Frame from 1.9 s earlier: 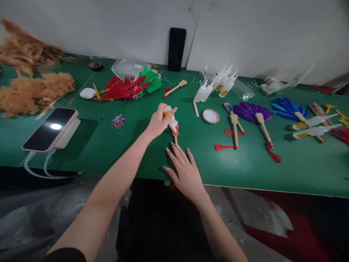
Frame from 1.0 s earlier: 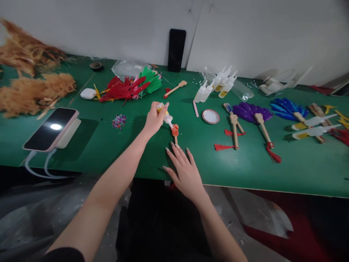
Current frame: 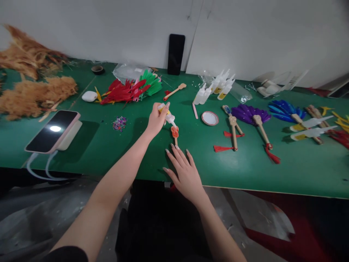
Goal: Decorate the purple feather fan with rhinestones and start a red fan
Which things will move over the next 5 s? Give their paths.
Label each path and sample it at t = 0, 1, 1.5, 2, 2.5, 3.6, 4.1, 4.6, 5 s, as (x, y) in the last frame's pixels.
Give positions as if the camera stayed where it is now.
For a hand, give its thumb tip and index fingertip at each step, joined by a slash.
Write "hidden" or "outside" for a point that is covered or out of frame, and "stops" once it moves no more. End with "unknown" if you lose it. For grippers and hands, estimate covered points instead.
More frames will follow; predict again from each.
white glue bottle with yellow label: (167, 115) (171, 114) (172, 120) (173, 119) (173, 119) (170, 117) (166, 113) (166, 113) (160, 109)
left hand: (170, 106)/(165, 110) (173, 105)/(168, 109) (176, 109)/(170, 114) (177, 108)/(171, 113) (175, 109)/(169, 114) (173, 107)/(167, 111) (169, 102)/(165, 107) (170, 110)/(167, 106) (153, 97)/(155, 100)

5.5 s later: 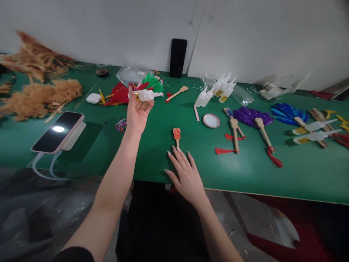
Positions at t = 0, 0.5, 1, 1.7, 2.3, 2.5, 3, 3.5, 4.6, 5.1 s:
white glue bottle with yellow label: (146, 95) (169, 115) (165, 108) (176, 110) (177, 112) (173, 106) (186, 100) stops
wooden fan handle with red-patterned head and red tassel: (178, 145) (178, 150) (178, 150) (178, 150) (178, 150) (178, 150) (178, 150) (178, 150) (159, 142) (159, 142)
left hand: (132, 90)/(139, 88) (167, 106)/(165, 109) (160, 101)/(159, 105) (169, 108)/(172, 107) (181, 125)/(179, 119) (182, 113)/(176, 109) (189, 109)/(184, 106) (184, 146)/(186, 138) (171, 164)/(174, 149) (170, 163)/(174, 150)
right hand: (167, 170)/(167, 152) (204, 142)/(196, 123) (230, 117)/(200, 108) (180, 121)/(180, 110) (189, 114)/(181, 111) (193, 114)/(191, 107) (197, 115)/(195, 105) (194, 116)/(191, 111) (183, 142)/(183, 131) (183, 144)/(181, 132)

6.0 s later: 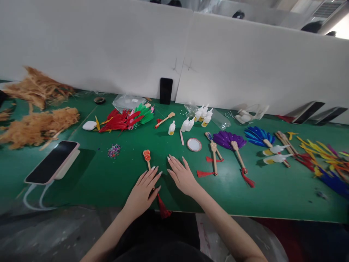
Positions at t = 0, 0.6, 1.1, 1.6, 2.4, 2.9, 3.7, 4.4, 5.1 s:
right hand: (169, 171)/(167, 158) (169, 173)/(170, 155) (175, 165)/(178, 148) (178, 165)/(181, 147) (166, 176)/(168, 158) (167, 179)/(166, 160) (166, 177)/(164, 161) (171, 170)/(170, 153) (167, 174)/(169, 157)

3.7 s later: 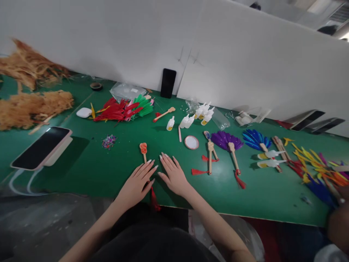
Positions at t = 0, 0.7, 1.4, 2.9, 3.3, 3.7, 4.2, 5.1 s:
wooden fan handle with red-patterned head and red tassel: (145, 159) (145, 159) (145, 159) (143, 157) (145, 159) (149, 161) (151, 161) (144, 169)
left hand: (153, 181)/(158, 167) (153, 181)/(159, 167) (153, 181)/(159, 167) (150, 178)/(153, 162) (151, 179)/(150, 161) (153, 181)/(154, 164) (151, 169)/(148, 168) (157, 166)/(161, 168)
right hand: (161, 172)/(160, 157) (166, 166)/(167, 149) (162, 169)/(166, 152) (159, 174)/(157, 159) (180, 159)/(177, 144) (170, 166)/(168, 151) (192, 152)/(170, 149) (191, 156)/(160, 155)

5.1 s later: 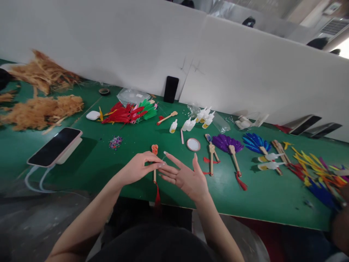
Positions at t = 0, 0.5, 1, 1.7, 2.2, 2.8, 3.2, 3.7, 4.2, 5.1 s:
left hand: (162, 164)/(166, 166) (168, 171)/(159, 173) (161, 171)/(161, 171) (157, 150)/(154, 156) (164, 160)/(165, 163) (158, 161)/(169, 156) (157, 166)/(168, 155) (159, 169)/(169, 153) (168, 171)/(168, 170) (167, 178)/(168, 175)
right hand: (194, 154)/(164, 154) (193, 154)/(162, 154) (196, 152)/(165, 153) (190, 153)/(157, 162) (189, 153)/(160, 164) (190, 151)/(160, 160) (190, 152)/(161, 159) (190, 153)/(158, 161) (188, 155)/(155, 171) (185, 158)/(151, 176)

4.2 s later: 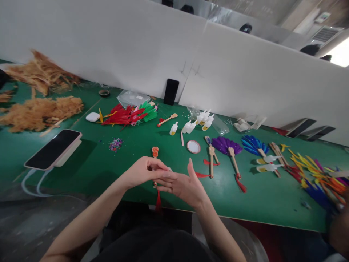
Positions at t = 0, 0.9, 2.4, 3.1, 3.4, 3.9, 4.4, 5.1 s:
left hand: (170, 174)/(170, 173) (168, 181)/(170, 177) (163, 168)/(165, 171) (163, 169)/(167, 172) (165, 175)/(166, 176) (163, 161)/(167, 163) (162, 171)/(167, 167) (158, 163)/(163, 167)
right hand: (190, 158)/(156, 174) (187, 161)/(152, 179) (185, 159)/(156, 174) (188, 158)/(158, 173) (191, 160)/(156, 177) (189, 155)/(159, 165) (189, 155)/(161, 170) (187, 155)/(157, 169)

